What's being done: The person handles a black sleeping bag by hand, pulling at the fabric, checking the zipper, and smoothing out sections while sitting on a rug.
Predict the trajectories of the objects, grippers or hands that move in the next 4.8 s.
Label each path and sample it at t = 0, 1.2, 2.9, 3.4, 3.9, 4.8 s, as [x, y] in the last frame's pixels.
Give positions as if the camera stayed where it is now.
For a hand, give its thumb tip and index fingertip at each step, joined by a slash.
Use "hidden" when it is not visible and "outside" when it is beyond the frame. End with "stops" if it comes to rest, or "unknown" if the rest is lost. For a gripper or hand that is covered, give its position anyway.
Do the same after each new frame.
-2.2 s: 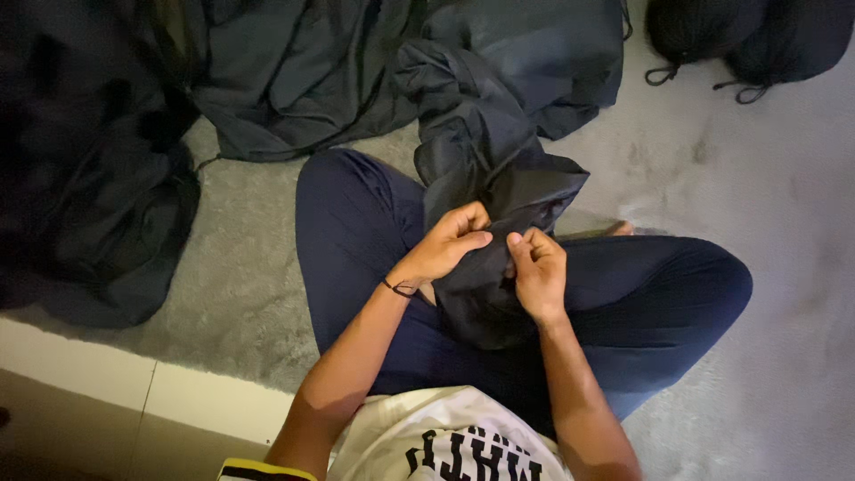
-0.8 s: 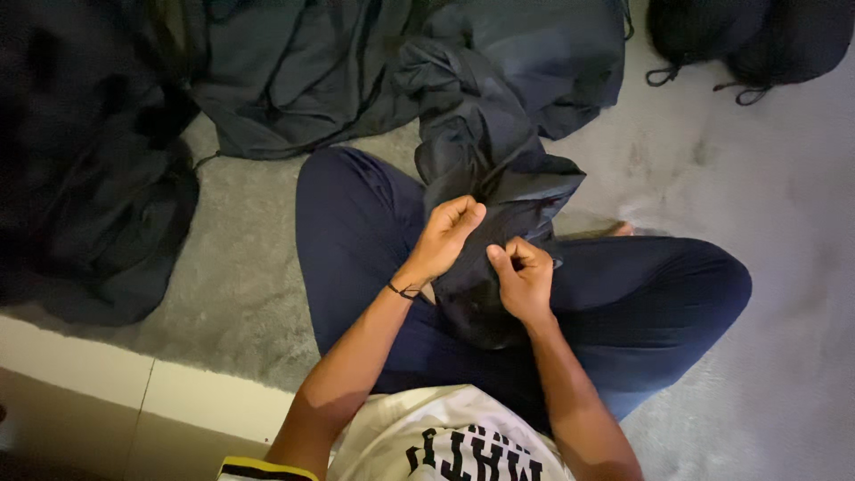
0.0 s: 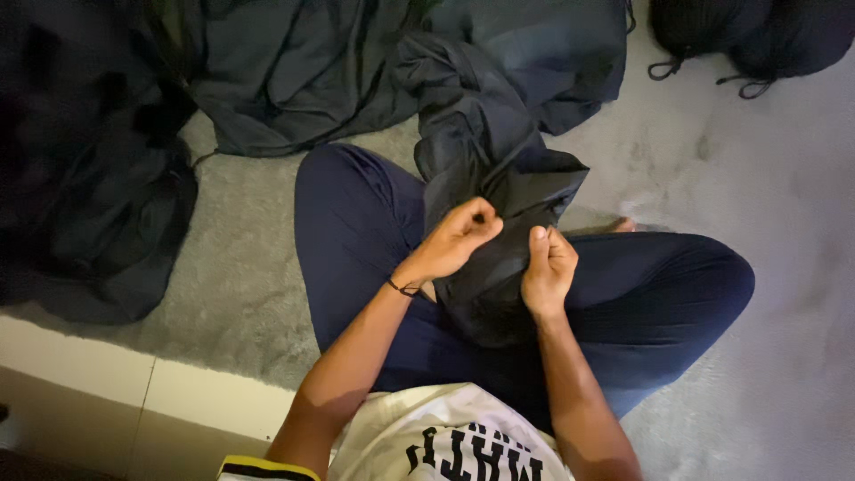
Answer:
black sleeping bag: [493, 148] [492, 150] [496, 127] [523, 85] [517, 83] [522, 104]
left hand: [497, 226]/[489, 230] [490, 213]/[472, 221] unknown
right hand: [543, 229]/[536, 259] [541, 218]/[559, 241] [474, 375]/[498, 372] [519, 259]/[517, 248] [529, 203]/[525, 210] [533, 206]/[524, 230]

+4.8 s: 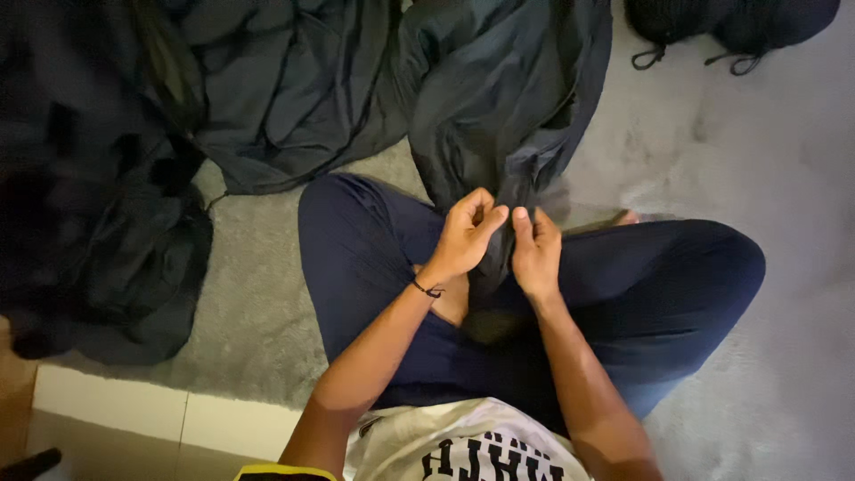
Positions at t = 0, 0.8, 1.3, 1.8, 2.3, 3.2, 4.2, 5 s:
left hand: [506, 209]/[492, 222] [490, 200]/[493, 208] [466, 185]/[472, 195] [473, 188]/[478, 195] [476, 191]/[477, 192] [476, 186]/[475, 209] [457, 173]/[451, 196] [474, 188]/[476, 199]
right hand: [525, 210]/[520, 234] [520, 213]/[532, 221] [508, 215]/[504, 230] [535, 208]/[525, 221] [528, 208]/[528, 228] [548, 204]/[538, 219] [546, 208]/[532, 225] [538, 213]/[531, 245]

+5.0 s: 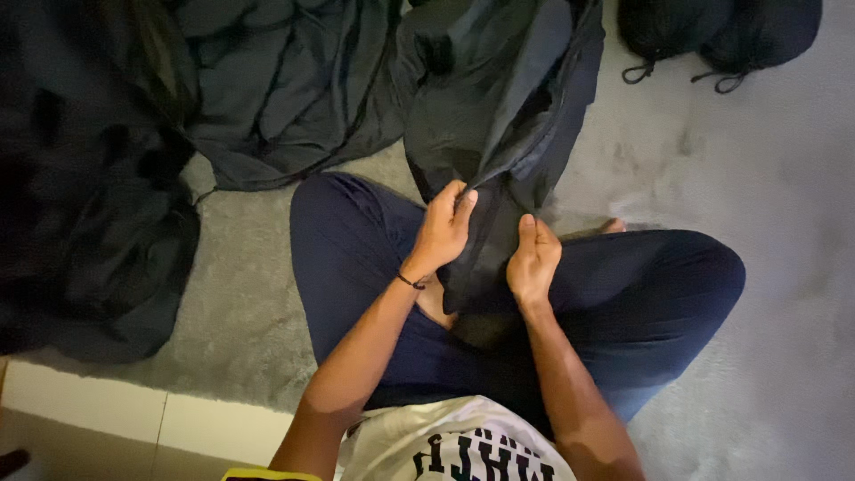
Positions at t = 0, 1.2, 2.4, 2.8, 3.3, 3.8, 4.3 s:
black sleeping bag: [494, 120] [500, 112] [503, 93] [505, 98] stops
left hand: [470, 191]/[471, 202] [461, 199]/[449, 187] [502, 168]/[493, 163] [490, 153]/[503, 153] [493, 165]/[489, 170] [473, 164]/[478, 174] [474, 166]/[474, 179]
right hand: [532, 217]/[524, 249] [516, 232]/[524, 254] [546, 195]/[539, 208] [530, 181]/[517, 195] [537, 187]/[535, 203] [548, 194]/[545, 221] [553, 187]/[552, 221]

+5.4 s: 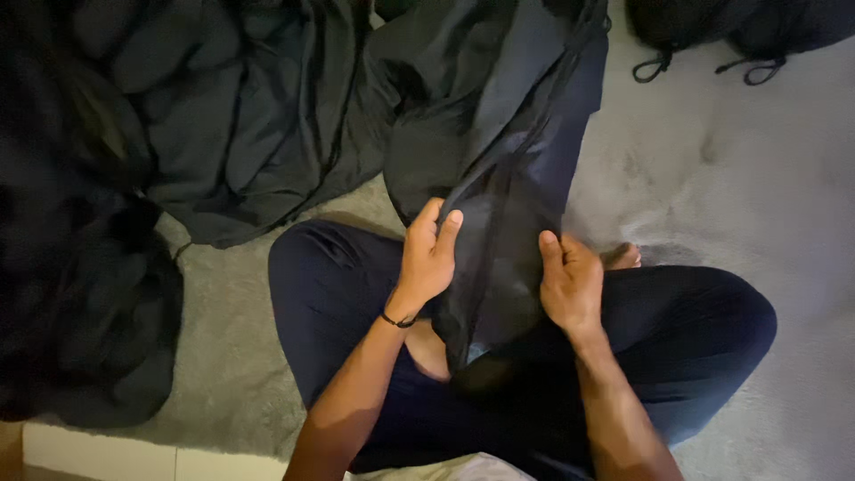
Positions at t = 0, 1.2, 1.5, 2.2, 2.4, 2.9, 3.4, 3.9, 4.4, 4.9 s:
left hand: [454, 214]/[458, 228] [475, 221]/[471, 234] [491, 235]/[503, 216] [489, 227]/[488, 229] [480, 219]/[480, 213] [486, 222]/[483, 219] [471, 200]/[472, 231] [468, 214]/[464, 242] [455, 209]/[466, 209] [475, 240]/[483, 211]
right hand: [551, 234]/[554, 271] [512, 288]/[539, 301] [531, 237]/[541, 235] [550, 236]/[541, 233] [548, 237]/[543, 237] [559, 233]/[566, 247] [554, 236]/[567, 242] [559, 236]/[569, 240] [545, 239]/[567, 223] [523, 225]/[539, 234]

